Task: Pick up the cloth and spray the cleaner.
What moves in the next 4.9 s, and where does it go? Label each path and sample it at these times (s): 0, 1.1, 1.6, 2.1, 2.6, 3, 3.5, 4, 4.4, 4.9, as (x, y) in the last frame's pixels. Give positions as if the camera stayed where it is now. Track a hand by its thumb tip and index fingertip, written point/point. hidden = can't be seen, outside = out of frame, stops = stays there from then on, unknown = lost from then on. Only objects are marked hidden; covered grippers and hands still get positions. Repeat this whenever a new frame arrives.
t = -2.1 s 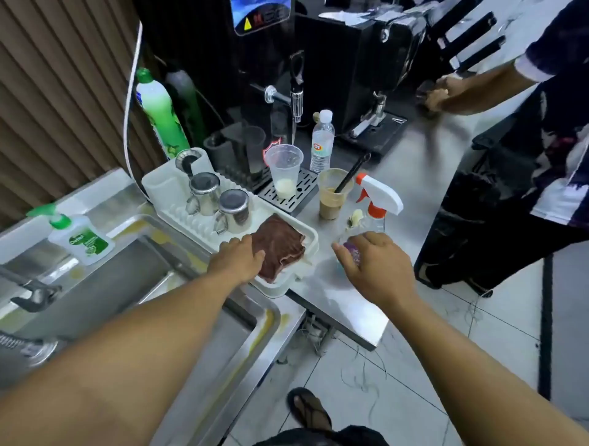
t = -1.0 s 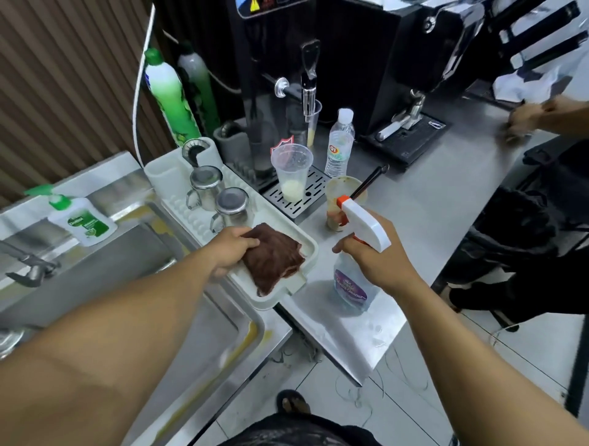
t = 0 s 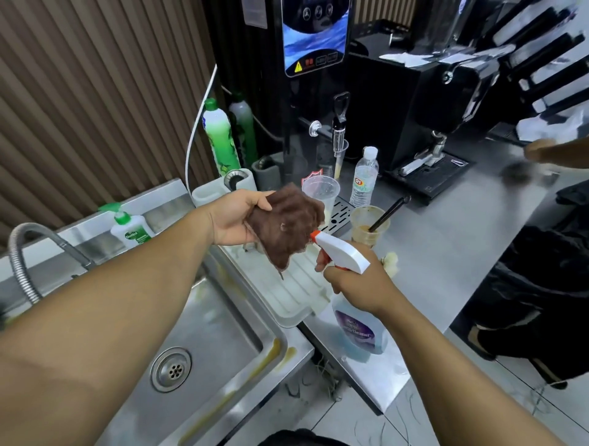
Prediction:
brown cloth: (286, 223) (271, 226) (272, 225) (266, 225) (269, 222) (273, 225) (276, 228) (298, 235) (295, 245) (295, 257)
spray bottle with white trigger head: (359, 308) (366, 316) (353, 319) (350, 323) (362, 322) (360, 313) (363, 325) (379, 310) (372, 297) (365, 296)
left hand: (268, 213)/(295, 202) (253, 218)/(281, 204) (253, 217)/(278, 203) (248, 216)/(271, 201) (254, 213)/(279, 197) (257, 216)/(283, 202) (260, 220)/(285, 205) (283, 228)/(307, 210) (282, 236)/(307, 221) (282, 248)/(309, 235)
right hand: (326, 271)/(323, 269) (338, 276)/(331, 268) (327, 281)/(326, 280) (325, 284)/(319, 280) (337, 282)/(327, 270) (341, 273)/(333, 259) (349, 285)/(331, 257) (372, 266)/(376, 253) (362, 256)/(378, 240) (373, 305)/(403, 308)

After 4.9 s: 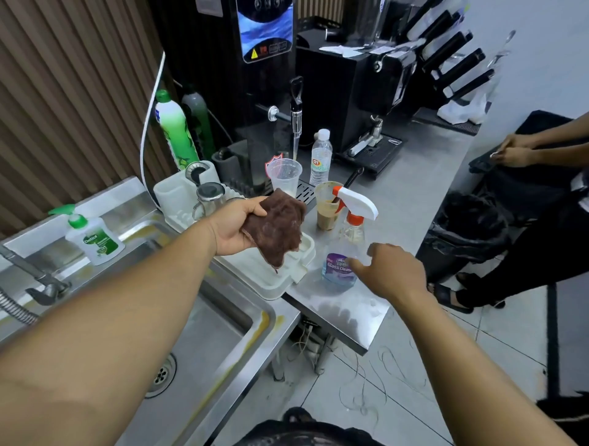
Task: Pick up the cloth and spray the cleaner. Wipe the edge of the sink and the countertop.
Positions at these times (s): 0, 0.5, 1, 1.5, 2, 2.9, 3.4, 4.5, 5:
brown cloth: (276, 225) (229, 256) (122, 293) outside outside outside outside outside outside
flexible metal faucet hose: (9, 256) (9, 256) (9, 256) (9, 256) outside (46, 190) (28, 205) stops
left hand: (264, 218)/(286, 204) (216, 241)/(244, 228) (88, 272)/(93, 280) outside/(6, 368) outside outside outside outside outside
right hand: (348, 257)/(372, 256) (266, 247)/(248, 207) (149, 266)/(128, 265) (36, 344)/(42, 322) (32, 324)/outside (126, 196)/(117, 190) (71, 317)/(75, 296) (81, 314)/(67, 287) (79, 317)/(67, 288)

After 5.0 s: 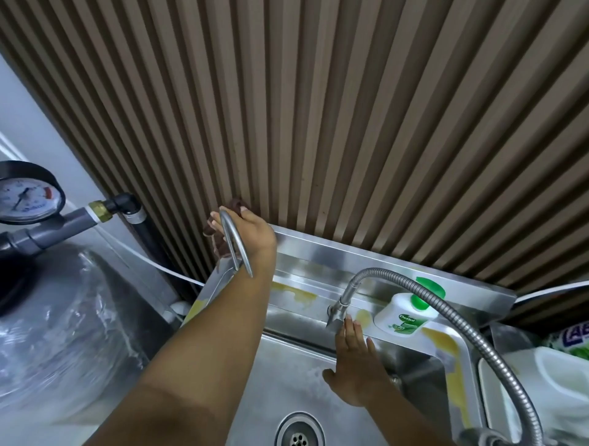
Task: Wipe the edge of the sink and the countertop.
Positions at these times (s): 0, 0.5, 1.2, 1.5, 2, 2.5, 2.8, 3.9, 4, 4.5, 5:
brown cloth: (221, 230) (272, 228) (289, 234) (303, 238) (287, 280) (263, 257) (322, 277) (290, 266) (269, 254) (306, 290) (297, 290)
left hand: (240, 209)/(217, 209) (296, 241)/(287, 227) (313, 256)/(315, 239) (309, 260)/(321, 242) (289, 303)/(298, 285) (260, 258)/(270, 252) (312, 269)/(313, 264) (274, 248)/(281, 245) (258, 244)/(267, 248) (309, 319)/(312, 303) (317, 324)/(322, 310)

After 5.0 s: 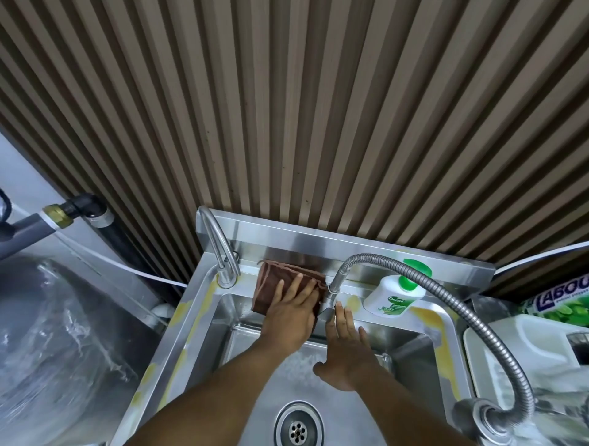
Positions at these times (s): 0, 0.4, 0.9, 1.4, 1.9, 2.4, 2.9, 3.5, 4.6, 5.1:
brown cloth: (285, 282) (269, 283) (269, 284) (261, 283) (278, 287) (289, 286) (272, 284) (267, 283) (285, 287) (251, 309)
left hand: (308, 314)/(311, 300) (297, 297)/(294, 283) (294, 301)/(282, 274) (275, 290)/(255, 270) (299, 304)/(294, 274) (316, 304)/(313, 280) (297, 296)/(282, 275) (285, 296)/(265, 277) (299, 304)/(303, 287) (236, 305)/(244, 291)

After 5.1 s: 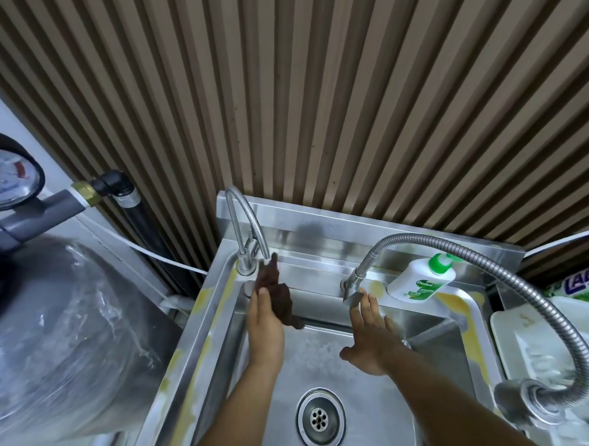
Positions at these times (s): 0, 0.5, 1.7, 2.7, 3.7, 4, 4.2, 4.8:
brown cloth: (276, 294) (308, 303) (282, 301) (302, 303) (304, 275) (286, 270) (315, 273) (283, 275)
left hand: (261, 290)/(268, 276) (289, 288)/(303, 280) (294, 261)/(298, 275) (303, 257)/(307, 281) (319, 311)/(318, 276) (294, 301)/(289, 265) (329, 307)/(330, 279) (303, 303)/(301, 264)
right hand: (340, 346)/(350, 297) (361, 348)/(353, 299) (359, 349)/(352, 299) stops

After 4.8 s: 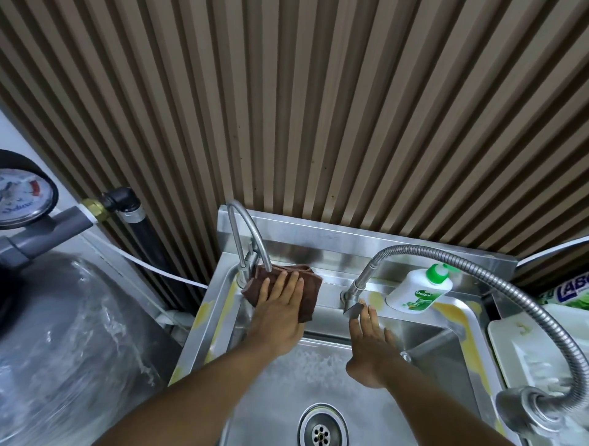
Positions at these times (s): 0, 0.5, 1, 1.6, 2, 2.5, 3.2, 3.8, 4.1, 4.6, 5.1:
brown cloth: (283, 288) (277, 284) (306, 286) (307, 284) (285, 277) (298, 328) (197, 250) (220, 280) (197, 331) (217, 277) (221, 285)
left hand: (303, 316)/(301, 276) (301, 300)/(284, 265) (315, 318)/(325, 281) (321, 312)/(325, 278) (312, 291)/(293, 267) (295, 312)/(300, 318) (208, 257)/(204, 250) (228, 288)/(230, 274) (162, 319)/(190, 299) (250, 291)/(239, 264) (249, 308)/(236, 271)
right hand: (356, 360)/(352, 312) (356, 362)/(352, 310) (358, 361)/(353, 312) (358, 362)/(353, 310) (358, 360)/(354, 310) (353, 355)/(356, 308) (282, 331)/(290, 275) (274, 338)/(291, 277) (274, 339)/(291, 276) (283, 341)/(290, 277) (282, 340)/(290, 277)

